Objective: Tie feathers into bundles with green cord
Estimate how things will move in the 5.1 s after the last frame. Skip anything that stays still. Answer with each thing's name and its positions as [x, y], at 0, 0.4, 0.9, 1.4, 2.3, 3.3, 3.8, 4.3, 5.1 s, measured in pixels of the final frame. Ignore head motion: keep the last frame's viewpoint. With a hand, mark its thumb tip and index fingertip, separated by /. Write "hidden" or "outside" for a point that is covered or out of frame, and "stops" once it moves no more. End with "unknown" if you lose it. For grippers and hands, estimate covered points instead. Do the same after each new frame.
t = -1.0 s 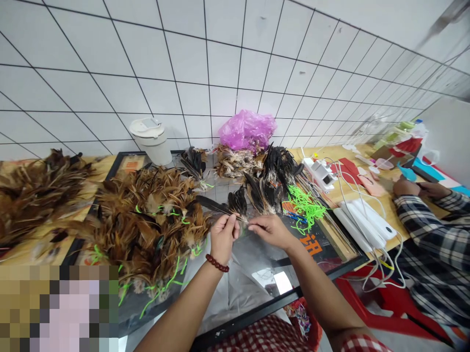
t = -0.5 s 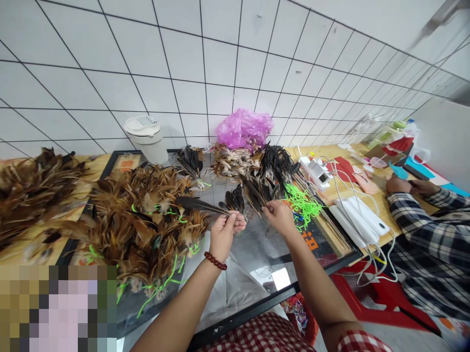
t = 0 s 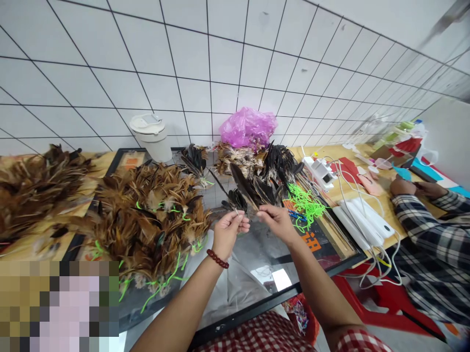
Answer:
bunch of long dark feathers: [220, 188] [220, 195] [225, 194] [227, 181] [245, 187] [228, 184] stops
brown feather: hidden hidden hidden hidden hidden [256, 192] [269, 205] [262, 204] [271, 204]
left hand: [244, 214]/[244, 214] [244, 215]/[244, 220] [252, 219]/[252, 223] [241, 213]/[242, 217] [251, 218]/[251, 223] [242, 213]/[243, 217] stops
right hand: [258, 213]/[256, 215] [251, 227]/[249, 230] [252, 225]/[245, 220] [274, 205]/[274, 206] [252, 217]/[255, 220] [268, 206]/[269, 209] [269, 204]/[274, 198] [270, 207]/[270, 209] [292, 195]/[291, 196]

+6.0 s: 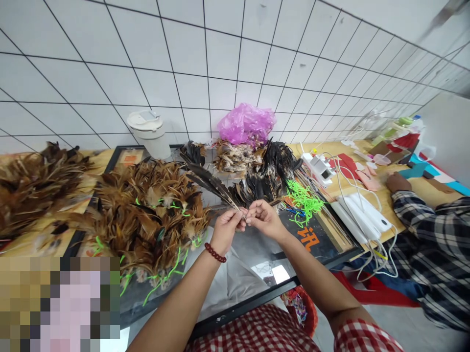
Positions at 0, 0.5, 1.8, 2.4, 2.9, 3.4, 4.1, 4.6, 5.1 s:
bunch of long dark feathers: [213, 183] [187, 188] [200, 177] [199, 176] [200, 175] [203, 174] [232, 180] [236, 177] [220, 174]
handful of black feathers: hidden [276, 160] [278, 154] [285, 143] [257, 187] [255, 187] hidden hidden hidden
left hand: [242, 210]/[244, 213] [225, 204]/[227, 208] [229, 206]/[231, 208] [230, 206]/[232, 207] [230, 206]/[232, 208] [232, 206]/[234, 208] [246, 213]/[247, 218] [242, 211]/[244, 217] [237, 207]/[237, 210]
right hand: [248, 219]/[251, 209] [263, 203]/[260, 204] [270, 166]/[276, 168] [290, 160]/[288, 162] [267, 200]/[268, 203] [274, 197]/[270, 200] [242, 218]/[247, 228] [252, 210]/[254, 212] [272, 199]/[271, 202]

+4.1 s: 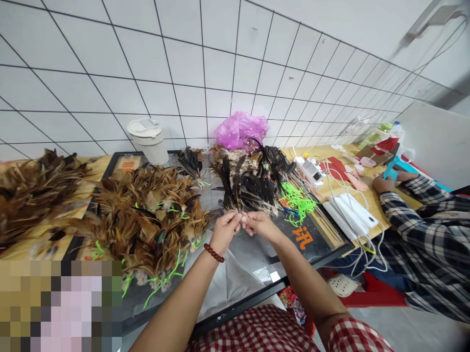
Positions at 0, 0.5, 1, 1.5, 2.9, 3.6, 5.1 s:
bunch of long dark feathers: [229, 183] [233, 180] [218, 177] [237, 181] [252, 187] [215, 177] [227, 179]
left hand: [244, 213]/[244, 219] [240, 212]/[242, 217] [234, 208]/[235, 212] [243, 211]/[243, 216] [251, 223]/[250, 230] [234, 208]/[234, 213] [238, 209]/[239, 215]
right hand: [240, 218]/[244, 228] [249, 211]/[251, 213] [268, 200]/[267, 203] [254, 210]/[256, 211] [251, 218]/[249, 220] [255, 206]/[257, 207] [259, 206]/[264, 208]

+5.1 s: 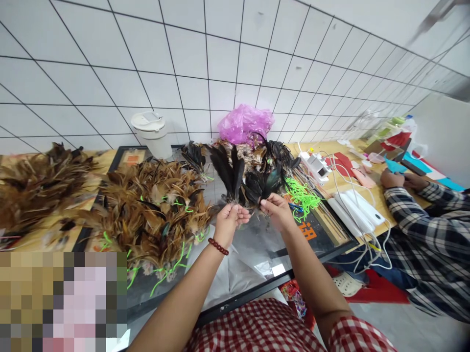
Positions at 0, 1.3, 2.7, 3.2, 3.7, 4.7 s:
bunch of long dark feathers: [230, 173] [213, 170] [238, 172] [211, 169] stops
right hand: [263, 201]/[268, 203] [267, 199]/[270, 203] [267, 197]/[267, 197] [268, 203]/[270, 201] [276, 195]/[273, 192] [285, 187]/[282, 188]

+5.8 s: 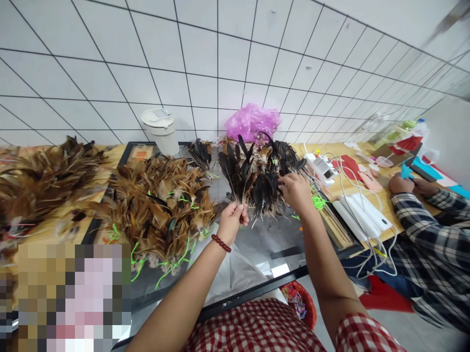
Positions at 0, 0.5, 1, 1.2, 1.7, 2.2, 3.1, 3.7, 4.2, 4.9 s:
bunch of long dark feathers: [238, 171] [237, 172] [246, 173] [245, 173] [244, 171] [252, 173] [246, 170] [248, 171] [249, 176] [243, 174]
left hand: [246, 204]/[247, 207] [248, 204]/[247, 208] [252, 206]/[251, 210] [250, 205]/[249, 211] [250, 205]/[249, 211] [252, 207]/[252, 211] [252, 206]/[251, 212] [252, 206]/[251, 212] [255, 210]/[253, 217] [250, 205]/[250, 211]
right hand: [276, 186]/[273, 186] [259, 195]/[261, 203] [252, 202]/[255, 209] [256, 199]/[257, 206] [255, 199]/[256, 195] [263, 193]/[264, 189] [258, 195]/[259, 197] [255, 194]/[258, 198] [270, 183]/[272, 189] [280, 182]/[286, 175]

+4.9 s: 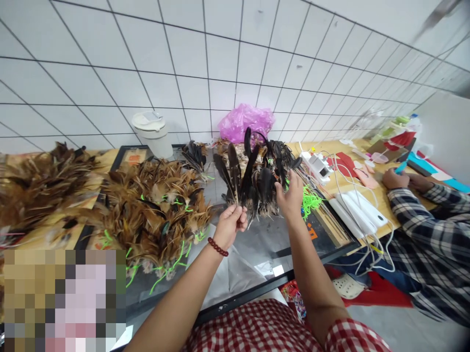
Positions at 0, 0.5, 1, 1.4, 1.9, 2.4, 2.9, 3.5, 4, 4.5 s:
bunch of long dark feathers: [236, 174] [267, 177] [248, 173] [222, 172] [225, 173] [226, 175] [221, 173] stops
clump of curved black feathers: hidden hidden hidden [277, 152] [275, 149] [276, 143] [289, 136] [280, 153] [279, 151] [303, 126]
left hand: [244, 205]/[244, 211] [254, 214]/[256, 221] [251, 211]/[249, 219] [239, 204]/[238, 211] [238, 202]/[239, 211] [237, 201]/[238, 211] stops
right hand: [274, 181]/[280, 173] [251, 208]/[253, 214] [240, 208]/[242, 209] [274, 173]/[273, 174] [271, 162]/[276, 163] [275, 155]/[277, 157] [290, 153]/[295, 159] [286, 161]/[286, 166] [267, 165]/[272, 162] [292, 138]/[289, 137]

